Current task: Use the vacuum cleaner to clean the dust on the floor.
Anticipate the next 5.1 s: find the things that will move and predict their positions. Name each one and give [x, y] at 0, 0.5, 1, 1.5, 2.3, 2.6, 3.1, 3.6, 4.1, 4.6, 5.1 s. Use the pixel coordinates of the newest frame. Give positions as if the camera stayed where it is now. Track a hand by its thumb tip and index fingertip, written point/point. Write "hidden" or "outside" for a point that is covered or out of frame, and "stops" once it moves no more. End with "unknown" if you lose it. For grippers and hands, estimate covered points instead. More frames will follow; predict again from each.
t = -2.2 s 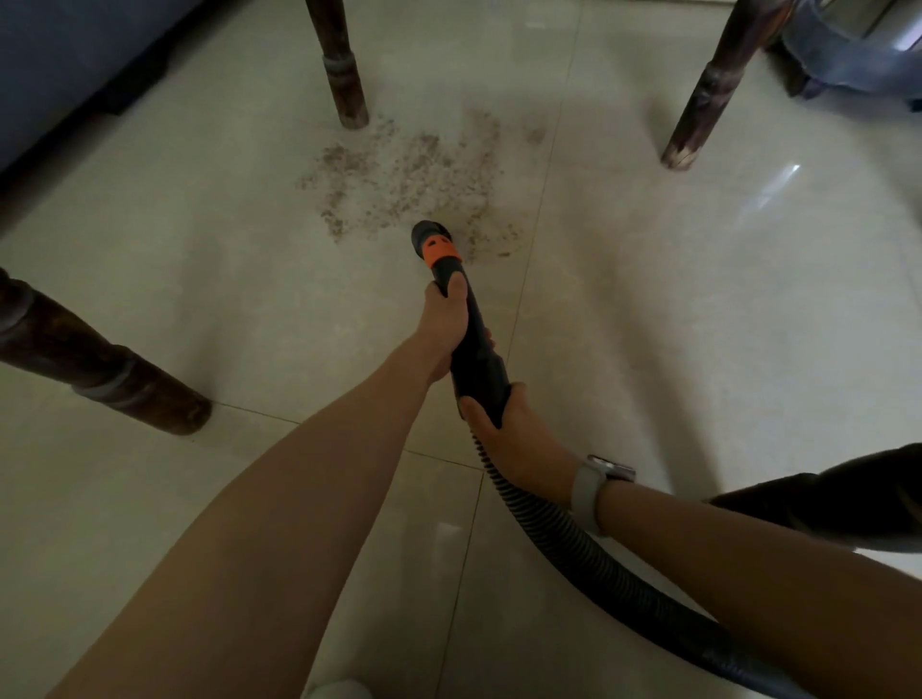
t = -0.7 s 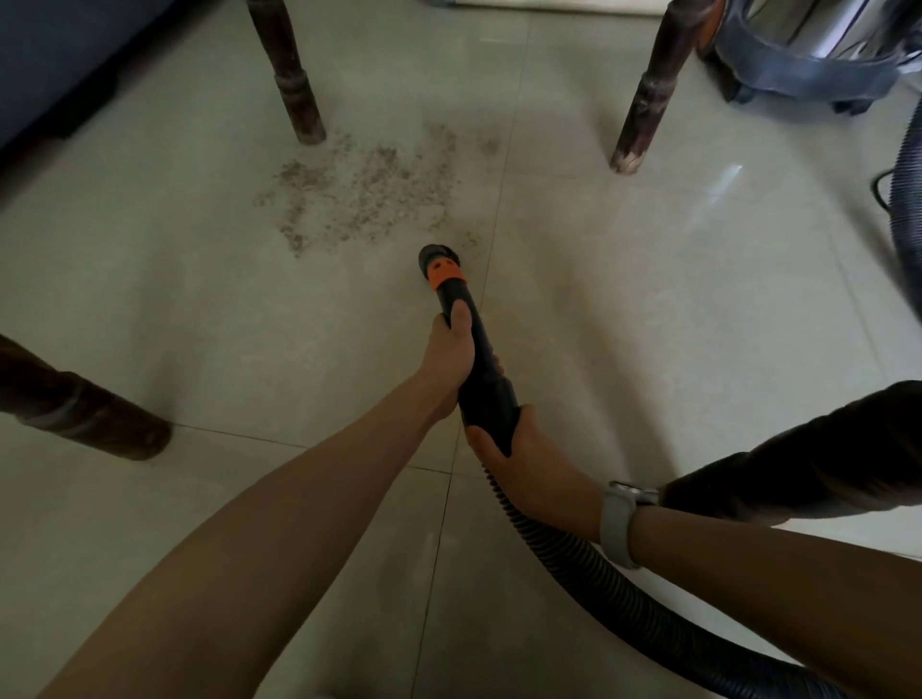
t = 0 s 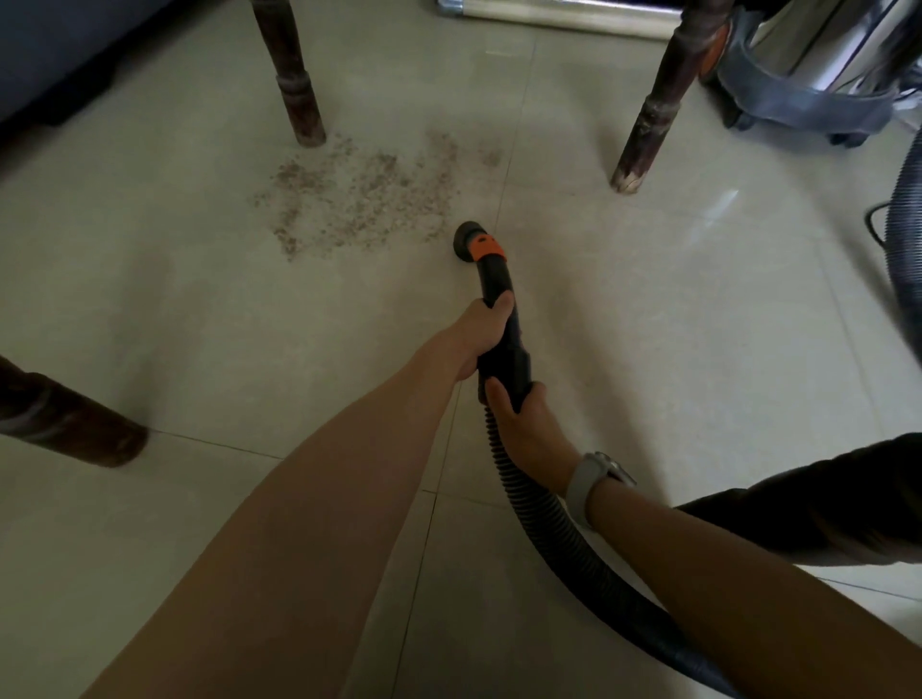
black vacuum hose with orange-trimmed handle and brush nozzle: [504, 360] [476, 384] [503, 396] [453, 382] [491, 292] [478, 299] [456, 331] [451, 321] [438, 323] [409, 341] [410, 325]
left hand: [509, 293]/[516, 320] [472, 301]/[471, 331] [509, 316]/[507, 346] [462, 307]/[461, 334] [420, 349]/[423, 356] [387, 424]/[364, 388] [378, 492]/[356, 417] [379, 493]/[357, 418] [379, 493]/[356, 419] [380, 490]/[356, 419] [345, 492]/[344, 421]
right hand: [487, 375]/[506, 393] [460, 414]/[484, 423] [486, 418]/[503, 436] [436, 402]/[451, 424] [470, 297]/[481, 333] [458, 307]/[467, 347] [436, 353]/[460, 364] [427, 351]/[459, 342] [415, 341]/[451, 336] [387, 365]/[420, 350] [386, 341]/[416, 349]

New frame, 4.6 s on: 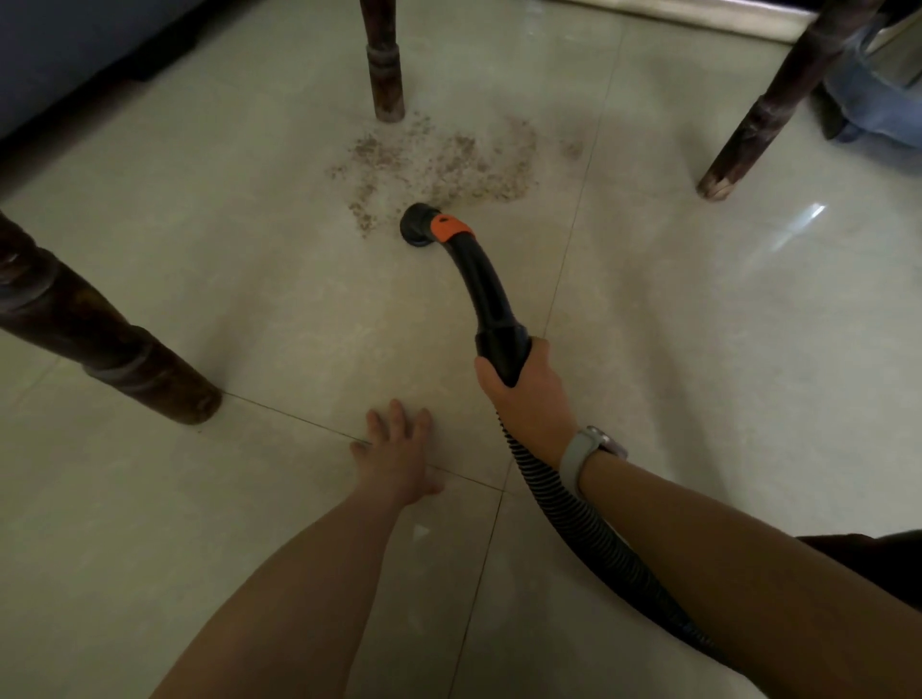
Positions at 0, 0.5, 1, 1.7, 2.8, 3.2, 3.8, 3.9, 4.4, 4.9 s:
black vacuum hose with orange-trimmed handle and brush nozzle: [500, 334] [502, 318] [475, 348] [417, 357] [331, 250] [347, 223] [380, 264] [392, 280] [428, 329] [438, 324]
left hand: [442, 480]/[422, 406] [409, 478]/[411, 406] [354, 462]/[344, 384] [342, 478]/[331, 397] stops
right hand: [478, 357]/[508, 344] [480, 332]/[502, 343] [455, 361]/[465, 389] [386, 378]/[421, 358] [309, 276]/[350, 260] [323, 244]/[370, 230] [350, 290]/[398, 269] [365, 307]/[415, 281] [399, 354]/[444, 330] [409, 346]/[454, 324]

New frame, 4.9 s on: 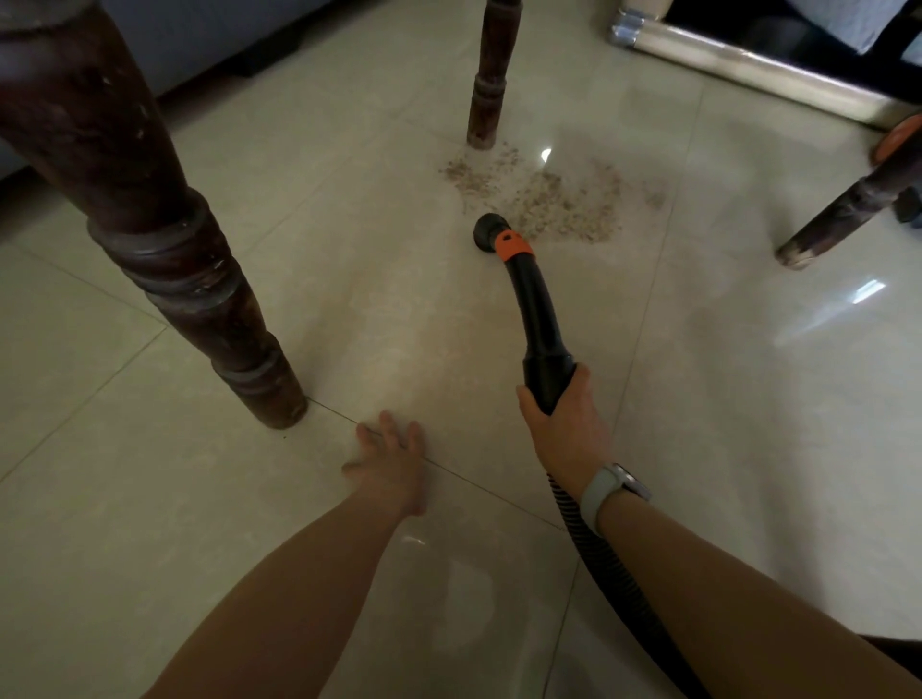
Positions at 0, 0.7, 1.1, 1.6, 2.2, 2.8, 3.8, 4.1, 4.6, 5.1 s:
black vacuum hose with orange-trimmed handle and brush nozzle: [547, 365] [640, 348] [681, 335] [740, 316] [703, 303] [647, 304] [598, 302] [584, 327] [542, 264] [565, 351]
left hand: [418, 506]/[412, 420] [457, 510]/[464, 424] [478, 513]/[474, 423] [476, 518]/[476, 425] [466, 523]/[476, 425] [466, 522]/[477, 425] [461, 521]/[475, 429] [454, 515]/[473, 428] [441, 511]/[462, 434] [441, 498]/[458, 444]
right hand: [519, 383]/[559, 365] [611, 364]/[645, 358] [653, 353]/[682, 350] [724, 325]/[716, 347] [683, 304]/[674, 334] [628, 308]/[620, 334] [581, 308]/[572, 339] [566, 336]/[560, 362] [515, 271]/[546, 284] [540, 368]/[567, 356]

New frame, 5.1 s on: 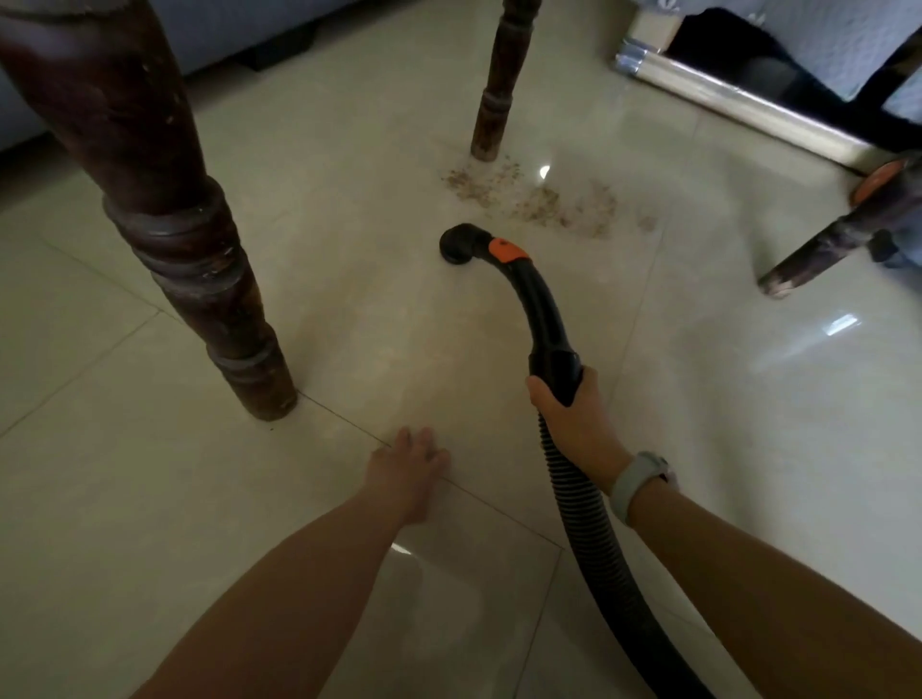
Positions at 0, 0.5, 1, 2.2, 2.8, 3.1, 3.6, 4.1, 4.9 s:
black vacuum hose with orange-trimmed handle and brush nozzle: [555, 360] [563, 474] [523, 556] hidden hidden hidden hidden hidden outside
left hand: [425, 499]/[444, 447] [450, 491]/[441, 436] [468, 407]/[462, 419] unknown
right hand: [530, 376]/[556, 366] [540, 500]/[562, 467] [509, 615]/[530, 564] unknown

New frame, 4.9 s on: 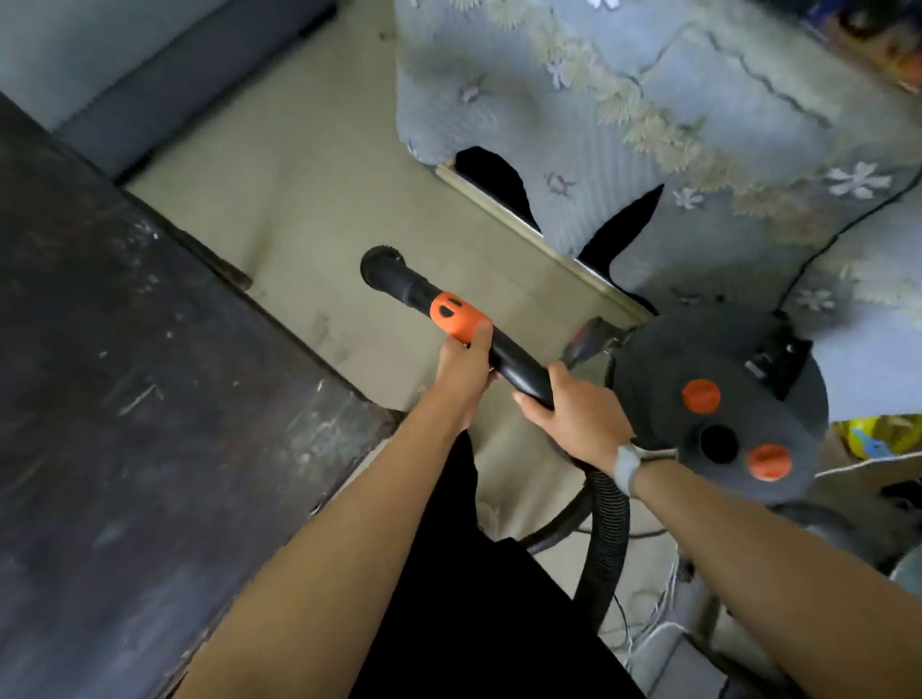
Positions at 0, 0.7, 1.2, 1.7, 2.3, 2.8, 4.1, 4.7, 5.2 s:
black vacuum hose with orange-trimmed handle and brush nozzle: [527, 375] [458, 152] [505, 103] [492, 199] [526, 169] [405, 114] [342, 248] [302, 237] [254, 235]
left hand: [486, 324]/[492, 334] [418, 134]/[422, 147] [480, 68]/[479, 79] [515, 163]/[502, 187] [579, 163]/[584, 169] [420, 144]/[426, 160] [342, 223]/[348, 225] [318, 214]/[322, 233] [317, 233]/[319, 259]
right hand: [515, 389]/[546, 382] [454, 161]/[476, 155] [491, 100]/[509, 109] [481, 183]/[493, 213] [525, 154]/[519, 187] [415, 95]/[404, 104] [333, 277]/[333, 275] [316, 266]/[313, 260] [284, 251]/[281, 256]

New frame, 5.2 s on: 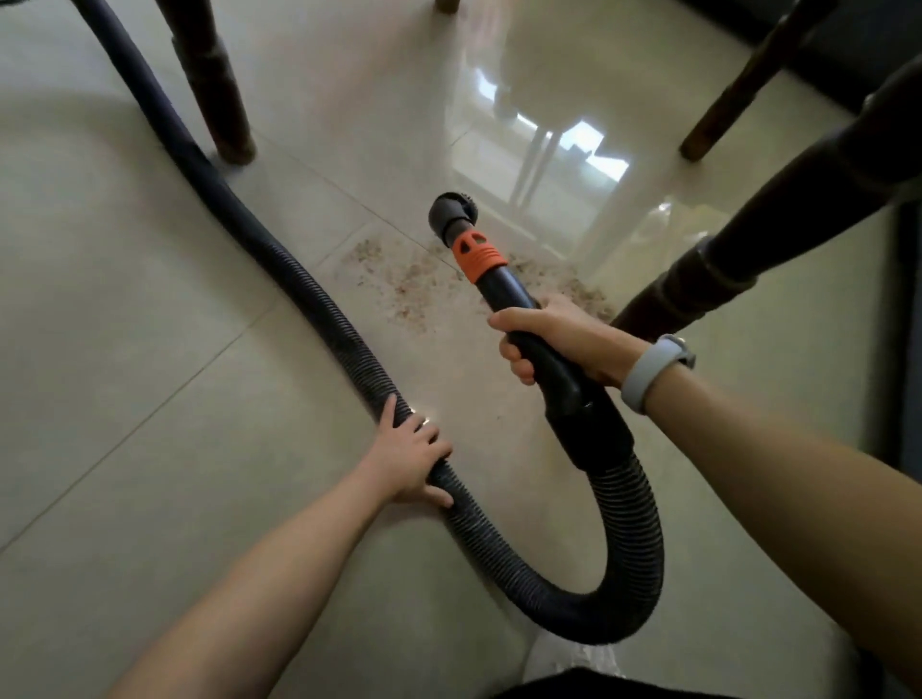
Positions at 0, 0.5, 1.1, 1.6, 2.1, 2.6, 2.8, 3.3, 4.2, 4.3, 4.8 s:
black vacuum hose with orange-trimmed handle and brush nozzle: [579, 408] [473, 427] [326, 439] [268, 458] [270, 469] [259, 505] [248, 457] [272, 364] [340, 307] [357, 302] [348, 363]
left hand: [453, 499]/[444, 444] [247, 517]/[216, 491] [305, 427]/[314, 430] [283, 471]/[273, 462] [295, 482]/[276, 476] [289, 523]/[262, 494] [275, 453]/[257, 447] [285, 360]/[272, 373] [360, 298]/[349, 325] [382, 301]/[369, 313] [365, 377]/[352, 374]
right hand: [484, 320]/[493, 318] [421, 334]/[433, 335] [286, 339]/[301, 342] [238, 351]/[252, 370] [248, 358]/[257, 363] [184, 384]/[201, 392] [203, 332]/[211, 342] [283, 253]/[294, 264] [349, 221]/[365, 236] [366, 209]/[376, 228] [356, 260]/[360, 274]

